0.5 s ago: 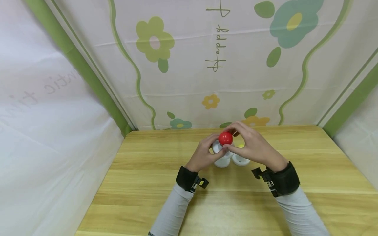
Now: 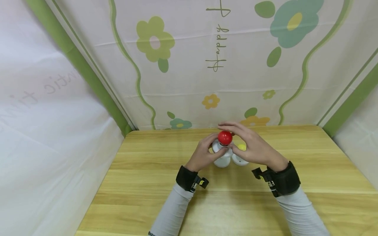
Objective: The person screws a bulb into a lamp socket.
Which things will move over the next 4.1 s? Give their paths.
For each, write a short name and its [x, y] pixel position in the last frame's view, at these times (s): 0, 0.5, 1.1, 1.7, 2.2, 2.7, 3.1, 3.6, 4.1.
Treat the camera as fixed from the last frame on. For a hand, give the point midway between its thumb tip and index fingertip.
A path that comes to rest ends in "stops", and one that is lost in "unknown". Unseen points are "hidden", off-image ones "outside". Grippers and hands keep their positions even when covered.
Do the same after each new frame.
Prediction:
left hand: [228, 144] [227, 143] [228, 144] [227, 144] [226, 142] [225, 141] [225, 142] [223, 139] [222, 139]

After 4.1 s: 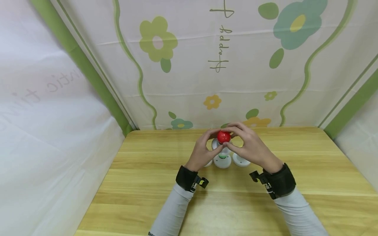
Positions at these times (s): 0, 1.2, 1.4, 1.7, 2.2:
red light bulb: [223, 137] [203, 136] [195, 136] [187, 139] [182, 147]
white round lamp socket: [221, 146] [205, 146] [198, 146] [190, 148] [186, 154]
left hand: [224, 139] [204, 138] [196, 138] [188, 140] [183, 148]
right hand: [224, 139] [236, 138] [242, 139] [247, 140] [252, 141]

